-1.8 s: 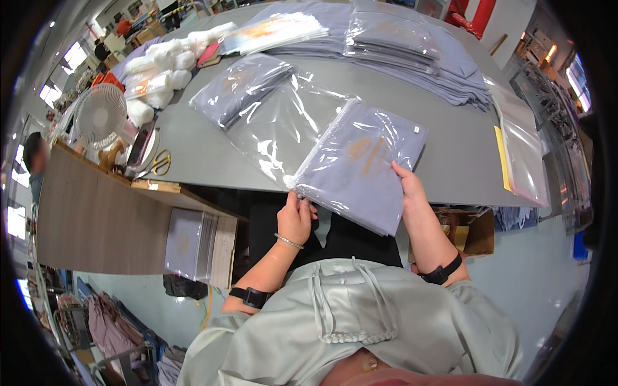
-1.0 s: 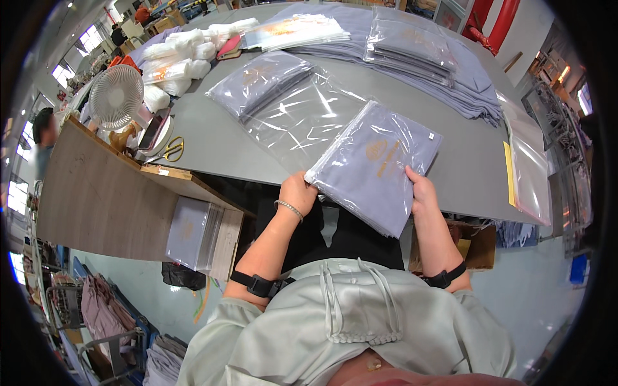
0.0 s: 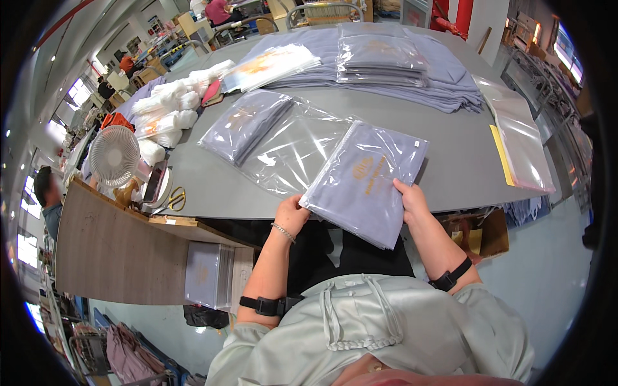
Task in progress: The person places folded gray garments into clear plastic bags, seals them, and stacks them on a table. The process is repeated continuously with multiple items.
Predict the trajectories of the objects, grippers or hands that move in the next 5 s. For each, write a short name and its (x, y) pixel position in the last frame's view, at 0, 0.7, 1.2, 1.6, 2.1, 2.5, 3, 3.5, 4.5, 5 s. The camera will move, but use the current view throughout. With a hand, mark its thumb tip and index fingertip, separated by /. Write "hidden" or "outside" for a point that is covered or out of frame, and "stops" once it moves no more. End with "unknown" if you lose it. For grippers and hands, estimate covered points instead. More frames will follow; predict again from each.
stack of bagged gray garments: (367, 181) (373, 183) (370, 181) (372, 174) (364, 170) (352, 180) (334, 196) (324, 207) (313, 202) (288, 171)
large clear plastic bag: (285, 147) (282, 146) (283, 147) (286, 149) (285, 152) (285, 155) (281, 157) (283, 165) stops
left hand: (310, 203)/(309, 205) (304, 212)/(312, 199) (310, 208)/(309, 197) (321, 214)/(319, 227) (336, 222)/(341, 229) (309, 225)/(316, 231) (304, 244)/(312, 244) (341, 234)/(342, 221) (349, 234)/(347, 215) (350, 239)/(342, 213)
right hand: (395, 177)/(390, 178) (397, 178)/(395, 180) (391, 196)/(406, 167) (345, 216)/(337, 197) (339, 210)/(330, 189) (354, 223)/(359, 210) (348, 223)/(334, 209) (325, 234)/(314, 218) (309, 232)/(299, 217) (285, 195)/(276, 183)

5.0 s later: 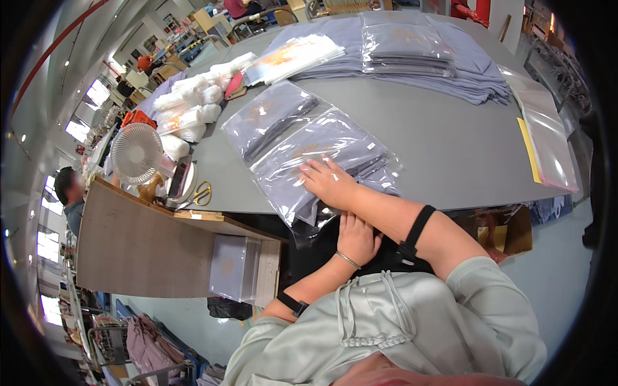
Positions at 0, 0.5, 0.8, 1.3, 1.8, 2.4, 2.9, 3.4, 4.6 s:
stack of bagged gray garments: (317, 164) (299, 152) (308, 157) (307, 154) (301, 161) (303, 162) (301, 156) (298, 155) (303, 157)
large clear plastic bag: (309, 157) (299, 156) (302, 163) (307, 162) (299, 163) (300, 165) (301, 160) (302, 162) (309, 170)
left hand: (379, 235)/(372, 208) (375, 239)/(375, 212) (351, 240)/(356, 220) (363, 245)/(359, 212) (343, 216)/(325, 193) (343, 225)/(335, 203) (343, 229)/(337, 207) (328, 180)/(326, 155) (334, 192)/(338, 166)
right hand: (314, 189)/(304, 177) (306, 176)/(296, 166) (368, 185)/(360, 170) (360, 154)/(355, 145) (336, 180)/(331, 170) (340, 196)/(335, 182) (330, 196)/(317, 177) (379, 211)/(378, 201) (388, 209)/(388, 202)

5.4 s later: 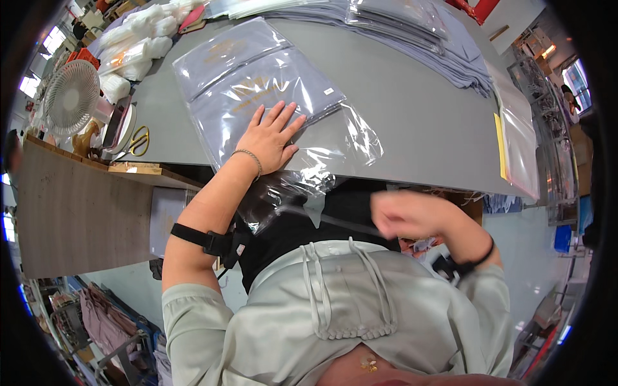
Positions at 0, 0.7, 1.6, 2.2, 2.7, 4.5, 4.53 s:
stack of bagged gray garments: (263, 101) (263, 101) (270, 114) (273, 117) outside (400, 9) (400, 9)
stack of bagged gray garments: (228, 54) (228, 54) (249, 55) (254, 54) outside outside outside
large clear plastic bag: (270, 116) (261, 109) (263, 93) (268, 93) outside (399, 3) (399, 3)
large clear plastic bag: hidden hidden hidden hidden hidden (487, 142) (473, 147)
left hand: (294, 143)/(302, 113) (235, 193)/(242, 175) (225, 137)/(210, 114) (200, 104)/(212, 110) outside (335, 90)/(340, 100) (353, 94)/(358, 105)
right hand: (389, 220)/(393, 218) (352, 124)/(341, 118) (314, 103)/(319, 77) (316, 80)/(324, 58) outside (483, 135)/(480, 127) (463, 143)/(459, 135)

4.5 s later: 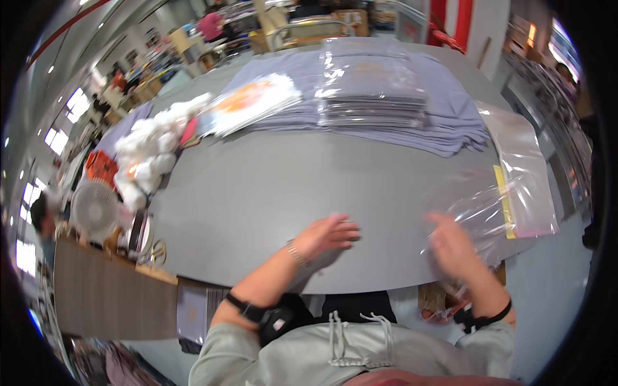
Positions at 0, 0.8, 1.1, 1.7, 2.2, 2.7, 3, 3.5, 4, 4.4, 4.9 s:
large clear plastic bag: (468, 220) (291, 238) (250, 229) (242, 224) (242, 224) (239, 227) stops
left hand: (325, 212)/(338, 215) (232, 233)/(238, 237) (188, 229)/(189, 231) (192, 232)/(177, 222) (181, 209)/(177, 198) (188, 219)/(177, 204) (179, 219)/(167, 208) (201, 341)/(205, 344) (203, 337)/(206, 340) (200, 335)/(203, 339) (195, 329)/(199, 328)
right hand: (445, 233)/(443, 223) (288, 305)/(283, 288) (292, 267)/(283, 242) (285, 252)/(277, 226) (291, 259)/(281, 233) (288, 260)/(278, 232) (276, 245)/(267, 217) (329, 235)/(314, 212) (331, 245)/(320, 225) stops

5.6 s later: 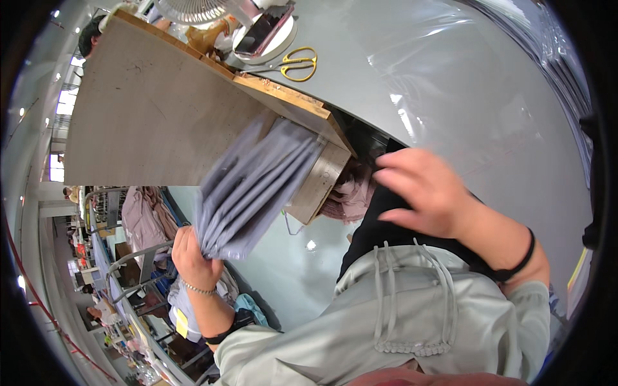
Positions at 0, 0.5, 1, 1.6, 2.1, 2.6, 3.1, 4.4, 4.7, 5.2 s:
large clear plastic bag: (444, 87) (444, 87) (444, 87) (444, 87) (444, 87) (444, 87) (444, 87) (453, 84) (464, 75) (460, 65)
stack of bagged gray garments: (256, 188) (392, 310) (427, 347) (474, 189) (537, 169) (549, 185) hidden (513, 211) (510, 193) (507, 133)
single bagged gray garment: (235, 174) (359, 257) (436, 303) (453, 189) (228, 208) (282, 161) (288, 162) stops
left hand: (217, 244)/(202, 225) (264, 304)/(233, 283) (310, 352)/(295, 344) (371, 320)/(342, 269) (192, 217)/(193, 208) (256, 190)/(256, 187) (263, 193)/(265, 193) (481, 130)/(479, 123) (487, 118)/(490, 93) (454, 137)/(454, 97)
right hand: (397, 213)/(394, 175) (410, 260)/(407, 259) (432, 289)/(481, 254) (545, 234)/(546, 191) (560, 173)/(549, 170) (565, 188)/(555, 186) unknown

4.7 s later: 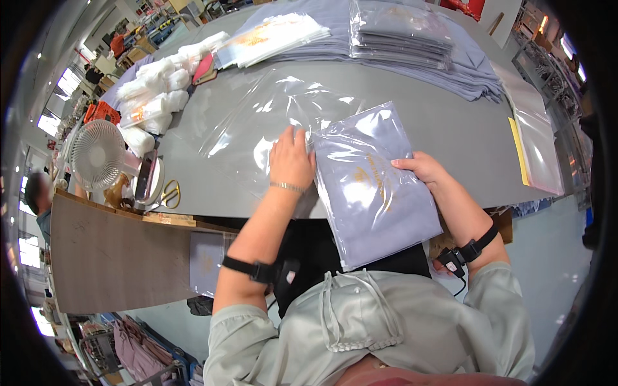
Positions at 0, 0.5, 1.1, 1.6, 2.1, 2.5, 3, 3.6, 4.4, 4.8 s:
large clear plastic bag: (280, 130) (278, 123) (288, 120) (283, 116) (286, 116) (283, 116) (295, 135) (299, 141) (296, 147) (287, 146)
stack of bagged gray garments: (375, 185) (346, 142) (356, 150) (360, 153) (358, 150) (356, 150) (344, 153) (328, 156) (305, 151) (253, 124)
left hand: (306, 151)/(296, 131) (295, 182)/(275, 155) (295, 187)/(289, 169) (285, 174)/(287, 166) (283, 175)/(288, 166) (286, 180)/(280, 178) (334, 149)/(332, 151) (387, 176)/(385, 177) (375, 225)/(369, 197) (373, 241)/(369, 215)
right hand: (394, 163)/(390, 161) (374, 122)/(366, 128) (387, 137)/(383, 138) (391, 142)/(389, 140) (388, 143)/(386, 141) (388, 142)/(386, 140) (371, 146)/(371, 142) (362, 155)/(355, 153) (335, 143)/(328, 143) (271, 110)/(268, 115)

